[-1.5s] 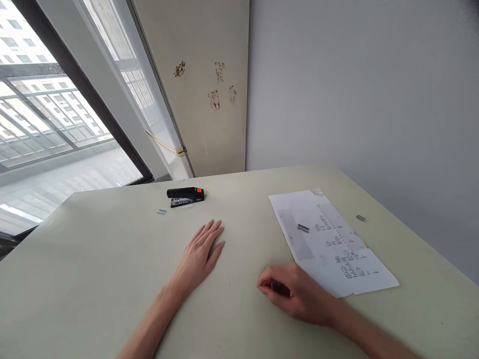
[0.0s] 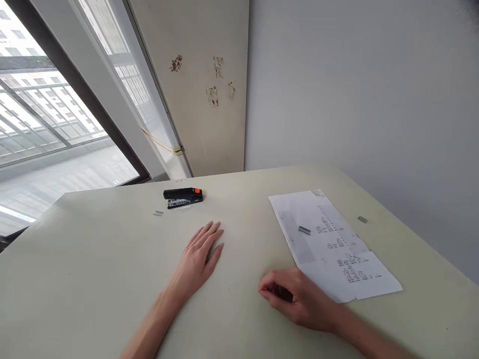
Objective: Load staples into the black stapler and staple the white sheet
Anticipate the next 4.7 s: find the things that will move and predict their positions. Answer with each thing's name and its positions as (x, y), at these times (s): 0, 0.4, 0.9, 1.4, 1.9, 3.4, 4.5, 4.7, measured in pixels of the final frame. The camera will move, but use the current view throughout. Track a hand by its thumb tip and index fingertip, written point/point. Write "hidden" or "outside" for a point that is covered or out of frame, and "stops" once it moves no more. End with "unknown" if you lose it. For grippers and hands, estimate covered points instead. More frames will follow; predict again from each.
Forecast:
white printed sheet: (329, 241) (329, 241) (329, 241) (327, 243) (279, 259) (186, 279) stops
strip of staples: (305, 230) (305, 230) (305, 230) (305, 230) (262, 244) (152, 272) stops
right hand: (265, 294)/(266, 302) (266, 286)/(270, 294) (301, 231)/(297, 230) (318, 219)/(318, 208) (318, 227)/(297, 213) (297, 232)/(286, 232) (290, 238)/(285, 247) (289, 239)/(284, 248)

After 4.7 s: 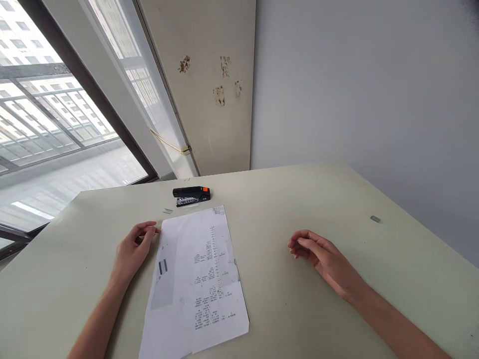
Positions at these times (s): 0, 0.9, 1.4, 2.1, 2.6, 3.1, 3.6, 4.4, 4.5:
black stapler with orange button: (192, 195) (192, 195) (192, 195) (192, 195) (192, 195) (192, 195) (191, 194) (296, 239) (299, 240)
left hand: (156, 228)/(156, 227) (157, 229)/(157, 228) (156, 229)/(157, 227) (156, 229)/(157, 228) (156, 230)/(157, 227) (160, 225)/(160, 221) (197, 195)/(193, 190) (298, 246)/(293, 238) (300, 248)/(295, 239)
right hand: (298, 236)/(293, 245) (297, 235)/(293, 246) (297, 236)/(293, 246) (297, 236)/(293, 246) (297, 236)/(293, 246) (297, 236)/(293, 246) (296, 237)/(290, 246) (313, 221)/(304, 228) (312, 221)/(304, 229)

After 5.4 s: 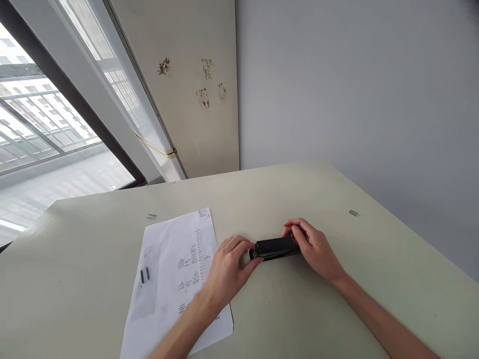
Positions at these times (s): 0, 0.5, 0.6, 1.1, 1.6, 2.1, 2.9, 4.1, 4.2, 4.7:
strip of staples: (145, 274) (145, 274) (145, 274) (145, 274) (145, 274) (145, 274) (161, 272) (222, 261) (223, 261) (232, 258)
left hand: (259, 258)/(255, 253) (260, 259)/(256, 254) (260, 259)/(256, 254) (259, 258)/(255, 256) (236, 264)/(233, 264) (154, 277)/(137, 281) (158, 273)/(157, 261) (213, 255)/(214, 248) (214, 254)/(214, 247) (226, 258)/(223, 249)
right hand: (292, 224)/(285, 230) (292, 225)/(284, 231) (292, 225)/(284, 231) (275, 256)/(273, 246) (274, 258)/(271, 248) stops

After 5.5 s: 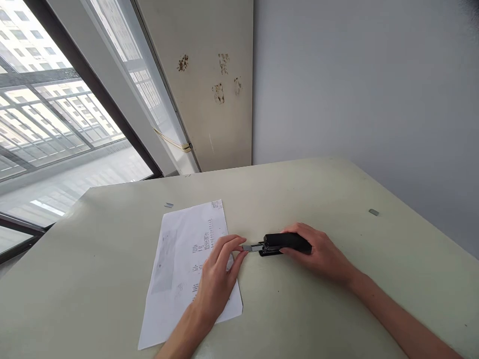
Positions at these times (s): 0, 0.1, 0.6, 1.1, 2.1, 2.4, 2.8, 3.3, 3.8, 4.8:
black stapler with orange button: (287, 243) (287, 243) (286, 243) (286, 243) (287, 255) (288, 259) (288, 263) (284, 273) (283, 275) (282, 260)
white printed sheet: (192, 265) (192, 265) (192, 265) (192, 265) (192, 265) (192, 265) (192, 265) (192, 265) (192, 265) (201, 291)
strip of staples: (247, 247) (247, 248) (248, 248) (249, 248) (259, 266) (262, 273) (263, 280) hidden hidden hidden
left hand: (242, 251)/(245, 243) (242, 252)/(245, 242) (248, 260)/(255, 243) (240, 259)/(243, 243) (258, 271)/(260, 268) (263, 283)/(264, 279) (262, 287)/(264, 286) (264, 286)/(258, 285) (264, 286)/(257, 288) (213, 242)/(204, 216)
right hand: (283, 246)/(282, 241) (283, 246)/(282, 240) (283, 247)/(282, 240) (283, 247)/(282, 240) (282, 261)/(283, 252) (284, 268)/(285, 257) (284, 274)/(284, 262) (279, 285)/(277, 271) (278, 287)/(275, 272) (278, 268)/(278, 256)

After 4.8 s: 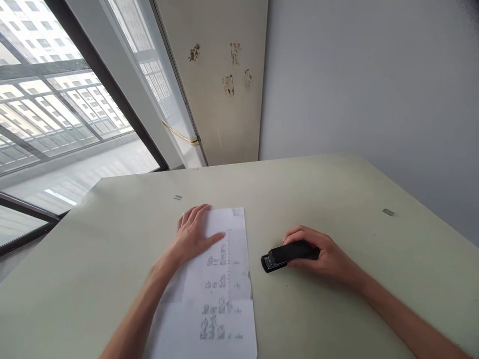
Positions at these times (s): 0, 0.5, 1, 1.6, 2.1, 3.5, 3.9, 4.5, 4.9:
black stapler with orange button: (291, 254) (296, 249) (298, 248) (301, 246) (301, 246) (301, 246) (301, 246) (296, 246) (290, 250)
white printed sheet: (210, 280) (215, 312) (230, 322) (243, 323) (255, 322) (261, 325) stops
left hand: (220, 234)/(212, 209) (229, 243)/(217, 239) (237, 243)/(229, 247) (233, 249)/(229, 253) (239, 249)/(235, 251) (266, 282)/(264, 249) stops
right hand: (287, 262)/(287, 250) (292, 254)/(291, 245) (293, 252)/(291, 244) (295, 249)/(294, 242) (295, 249)/(295, 241) (296, 251)/(296, 243) (295, 251)/(296, 243) (281, 219)/(274, 210) (263, 216)/(260, 214)

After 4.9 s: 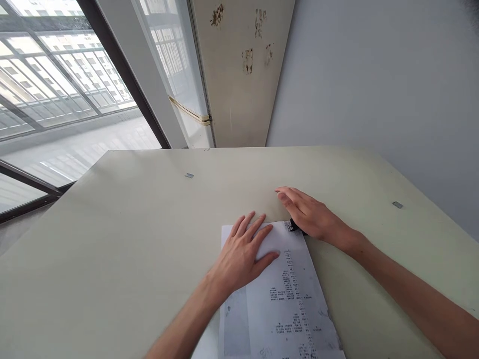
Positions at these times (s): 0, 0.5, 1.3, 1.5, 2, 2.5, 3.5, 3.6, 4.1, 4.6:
black stapler with orange button: (303, 227) (300, 227) (313, 224) (314, 224) (316, 223) (317, 223) (313, 220) stops
white printed sheet: (272, 292) (272, 292) (272, 292) (272, 292) (272, 292) (272, 292) (264, 279) (260, 274) (257, 265) (255, 268)
left hand: (278, 255)/(275, 228) (279, 256)/(276, 228) (278, 257)/(275, 230) (278, 257)/(275, 230) (276, 255)/(275, 229) (275, 254)/(275, 226) (259, 241)/(263, 219) (252, 233)/(254, 215) (236, 220)/(227, 217) (234, 219)/(227, 219)
right hand: (280, 194)/(272, 194) (277, 196)/(272, 197) (274, 198)/(273, 197) (273, 201)/(272, 198) (271, 205)/(271, 200) (267, 208)/(267, 198) (325, 202)/(307, 204) (325, 205)/(309, 203) (297, 250)/(283, 249) (293, 245)/(283, 246)

